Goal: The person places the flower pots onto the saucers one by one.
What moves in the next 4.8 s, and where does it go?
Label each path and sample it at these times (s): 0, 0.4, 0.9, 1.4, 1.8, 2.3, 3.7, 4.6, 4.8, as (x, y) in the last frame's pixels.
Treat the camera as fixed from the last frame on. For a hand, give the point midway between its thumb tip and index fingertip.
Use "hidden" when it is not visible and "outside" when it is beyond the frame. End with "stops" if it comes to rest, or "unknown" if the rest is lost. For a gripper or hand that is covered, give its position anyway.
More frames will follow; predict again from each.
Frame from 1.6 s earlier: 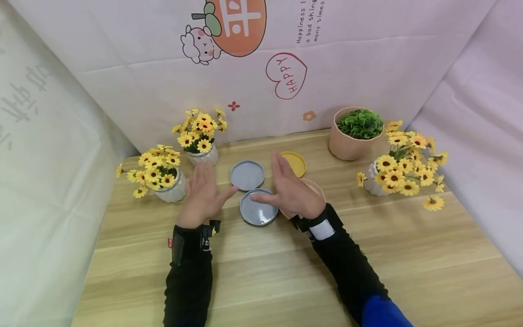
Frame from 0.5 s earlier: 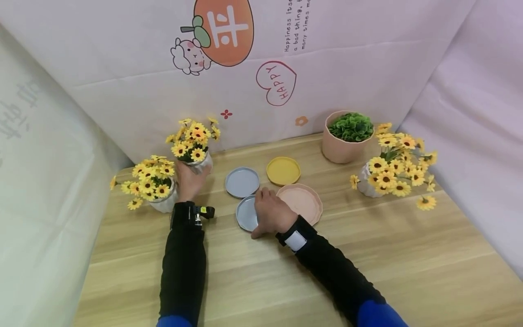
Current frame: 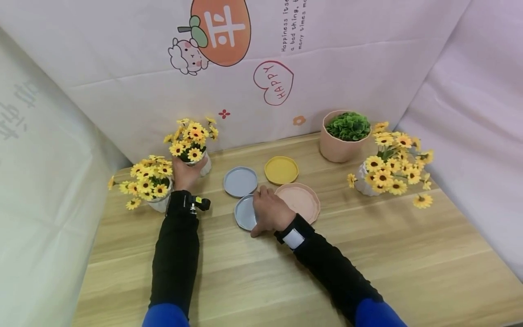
white pot of yellow daisies: (194, 153) (194, 153) (196, 158) (200, 164) (203, 170) (205, 177) (210, 180) (238, 200) (238, 200)
glossy grey-blue saucer: (252, 213) (252, 212) (252, 212) (251, 212) (251, 212) (249, 212) (238, 214) (239, 218) (238, 219)
left hand: (199, 150) (199, 151) (202, 156) (206, 163) (211, 171) (216, 183) (216, 180) (242, 200) (243, 201)
right hand: (259, 217) (259, 216) (258, 216) (258, 215) (258, 216) (258, 217) (249, 216) (248, 205) (244, 206)

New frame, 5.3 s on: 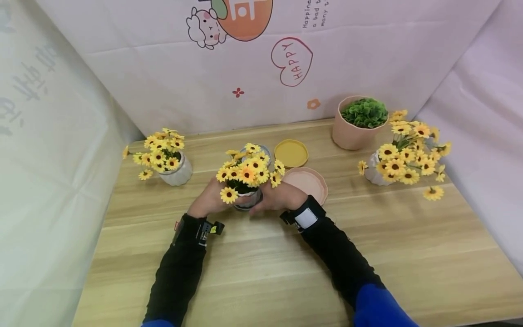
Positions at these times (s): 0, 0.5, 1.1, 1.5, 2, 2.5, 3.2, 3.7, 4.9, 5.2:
white pot of yellow daisies: (247, 182) (244, 181) (224, 179) (217, 172) (214, 159) (215, 147) (216, 132) stops
glossy grey-blue saucer: (247, 200) (244, 200) (227, 199) hidden hidden hidden hidden hidden (220, 151) (220, 151)
left hand: (251, 185) (253, 196) (226, 193) (219, 187) (217, 178) (217, 167) (220, 151) (220, 150) (282, 181) (299, 189)
right hand: (252, 188) (254, 199) (234, 194) (230, 189) (228, 179) (227, 166) (228, 147) (227, 150) (319, 123) (343, 121)

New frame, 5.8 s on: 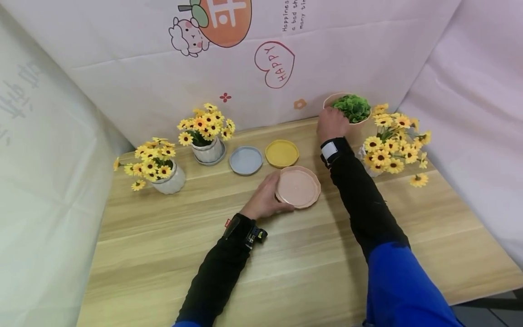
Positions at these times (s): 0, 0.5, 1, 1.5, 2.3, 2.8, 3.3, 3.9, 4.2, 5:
large pink saucer: (297, 187) (299, 187) (297, 189) (283, 194) (258, 196) stops
pink pot with green plant: (346, 119) (345, 119) (345, 119) (345, 119) (344, 122) (342, 126) (339, 130) (335, 136) (332, 140) (325, 147)
left hand: (295, 188) (297, 190) (295, 190) (281, 196) (256, 199) stops
right hand: (333, 117) (332, 117) (332, 117) (332, 118) (330, 122) (326, 128) (326, 135) (322, 143) (320, 148) (314, 156)

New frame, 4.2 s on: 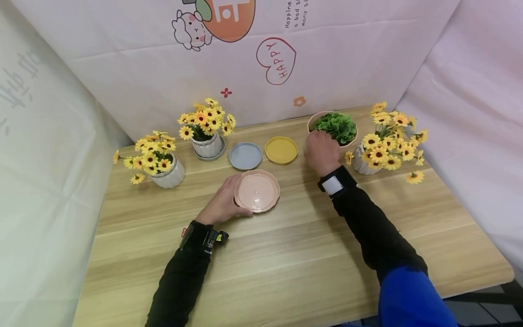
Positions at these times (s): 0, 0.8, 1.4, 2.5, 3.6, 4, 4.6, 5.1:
pink pot with green plant: (331, 137) (325, 144) (319, 148) (306, 158) (259, 171) (258, 173) (258, 174) (256, 177)
left hand: (255, 194) (255, 194) (254, 194) (254, 193) (257, 187) (253, 188) (253, 188) (248, 179)
right hand: (319, 145) (313, 153) (310, 159) (298, 171) (254, 192) (253, 196) (251, 197) (274, 181)

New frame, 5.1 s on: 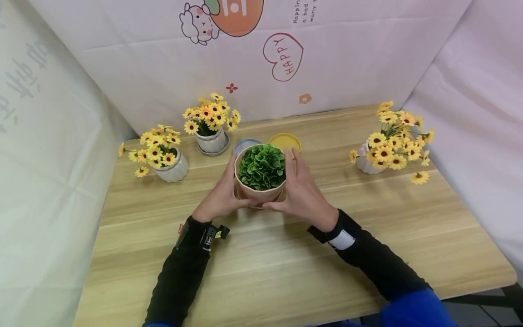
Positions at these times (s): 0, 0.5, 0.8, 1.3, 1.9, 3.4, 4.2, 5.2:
large pink saucer: (261, 195) (262, 195) (262, 194) (269, 196) (280, 198) (315, 185) (318, 174) (315, 159)
pink pot with green plant: (261, 174) (262, 174) (263, 174) (269, 175) (283, 176) (323, 165) (325, 153) (322, 139)
left hand: (252, 175) (255, 176) (256, 177) (266, 178) (279, 179) (315, 166) (315, 154) (314, 139)
right hand: (278, 178) (278, 176) (278, 176) (283, 177) (295, 179) (337, 170) (337, 159) (336, 144)

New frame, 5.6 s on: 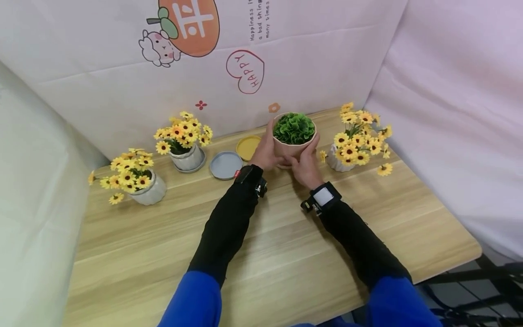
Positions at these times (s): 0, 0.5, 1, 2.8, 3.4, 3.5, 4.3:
large pink saucer: (290, 157) (288, 149) (282, 143) stops
pink pot with green plant: (293, 137) (291, 130) (285, 124) stops
yellow saucer: (252, 149) (252, 149) (252, 149) (251, 145) (254, 150) (255, 150) (263, 158)
left hand: (285, 138) (284, 131) (274, 125) (253, 144) (254, 147) (255, 148) (264, 159)
right hand: (307, 142) (304, 135) (300, 130) (342, 145) unknown

